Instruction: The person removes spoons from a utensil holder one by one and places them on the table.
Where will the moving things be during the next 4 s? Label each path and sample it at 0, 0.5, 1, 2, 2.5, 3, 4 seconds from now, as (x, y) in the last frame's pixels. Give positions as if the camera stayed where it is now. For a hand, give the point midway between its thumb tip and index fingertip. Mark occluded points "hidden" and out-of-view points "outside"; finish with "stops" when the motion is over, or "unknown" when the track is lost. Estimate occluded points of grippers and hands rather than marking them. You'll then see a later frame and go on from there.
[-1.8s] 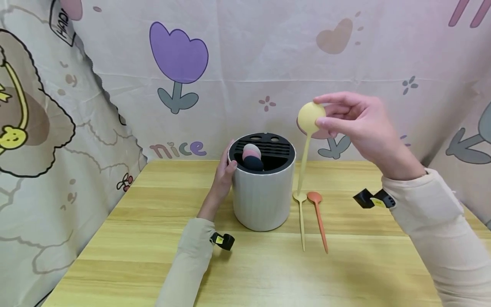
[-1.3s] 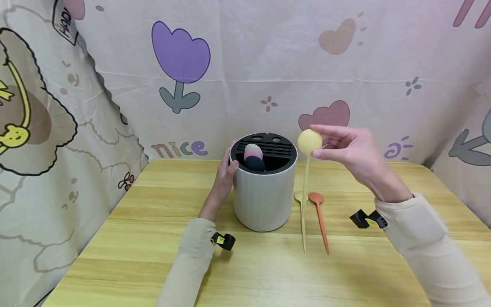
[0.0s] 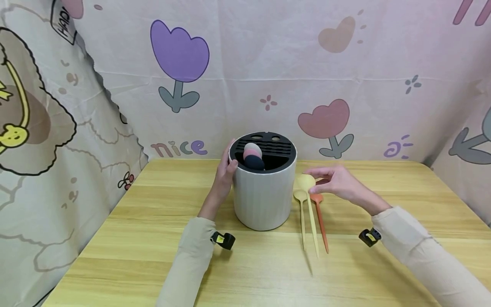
yellow plastic spoon: (309, 203) (324, 203) (334, 208) (337, 212) stops
right hand: (304, 182) (317, 183) (327, 189) (328, 194) (327, 194) (328, 194) (331, 176)

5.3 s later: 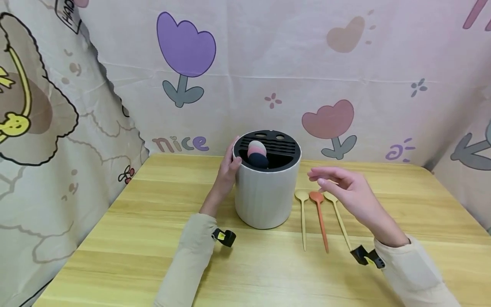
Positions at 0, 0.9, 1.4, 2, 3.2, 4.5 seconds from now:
dark blue plastic spoon: (258, 160) (258, 160) (258, 160) (259, 161) (283, 143) (320, 127)
right hand: (311, 177) (270, 158) (261, 156) (261, 161) (280, 135) (325, 104)

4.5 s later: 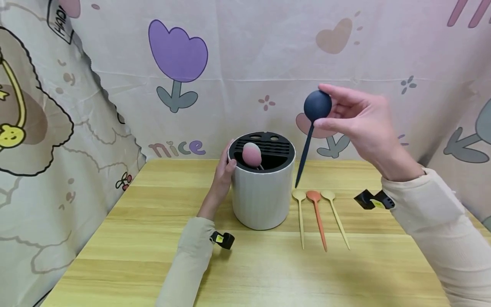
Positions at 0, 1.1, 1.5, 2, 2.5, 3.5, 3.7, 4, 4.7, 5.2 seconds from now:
dark blue plastic spoon: (311, 128) (304, 184) (311, 191) (316, 196) (328, 201) (346, 204) (348, 205) stops
right hand: (314, 105) (299, 161) (304, 171) (309, 176) (320, 182) (337, 187) (339, 189) stops

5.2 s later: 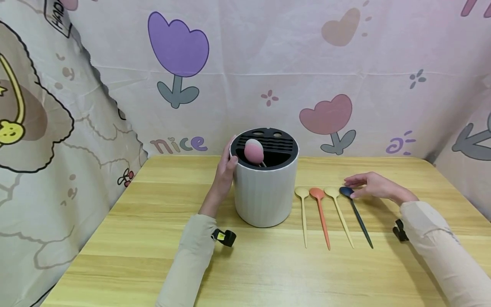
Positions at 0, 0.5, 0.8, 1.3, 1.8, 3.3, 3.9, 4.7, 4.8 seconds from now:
dark blue plastic spoon: (355, 210) (348, 218) stops
right hand: (345, 190) (347, 180) (345, 175) (341, 175) (328, 176) (265, 142) (254, 152) (262, 154) (263, 155)

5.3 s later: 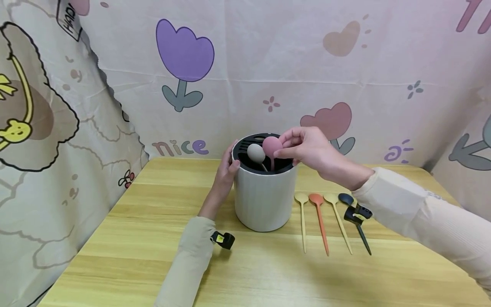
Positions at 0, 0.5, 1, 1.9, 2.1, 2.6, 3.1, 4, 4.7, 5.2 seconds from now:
pink plastic spoon: (272, 149) (280, 141) (284, 137) (295, 116) (302, 104) (305, 124) (299, 160) (298, 183) (307, 183) (321, 186)
right hand: (273, 150) (280, 136) (284, 126) (299, 96) (309, 84) (307, 100) (296, 137) (300, 168) (306, 165) (314, 163)

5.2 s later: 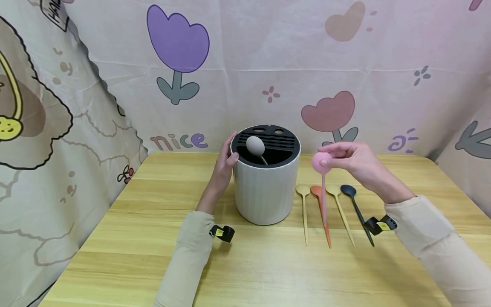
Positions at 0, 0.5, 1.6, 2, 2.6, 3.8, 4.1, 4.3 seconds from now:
pink plastic spoon: (324, 181) (339, 179) (372, 191) (373, 198) (375, 204) stops
right hand: (316, 157) (329, 155) (364, 170) (368, 180) (366, 185) (365, 174) (360, 175) (361, 172)

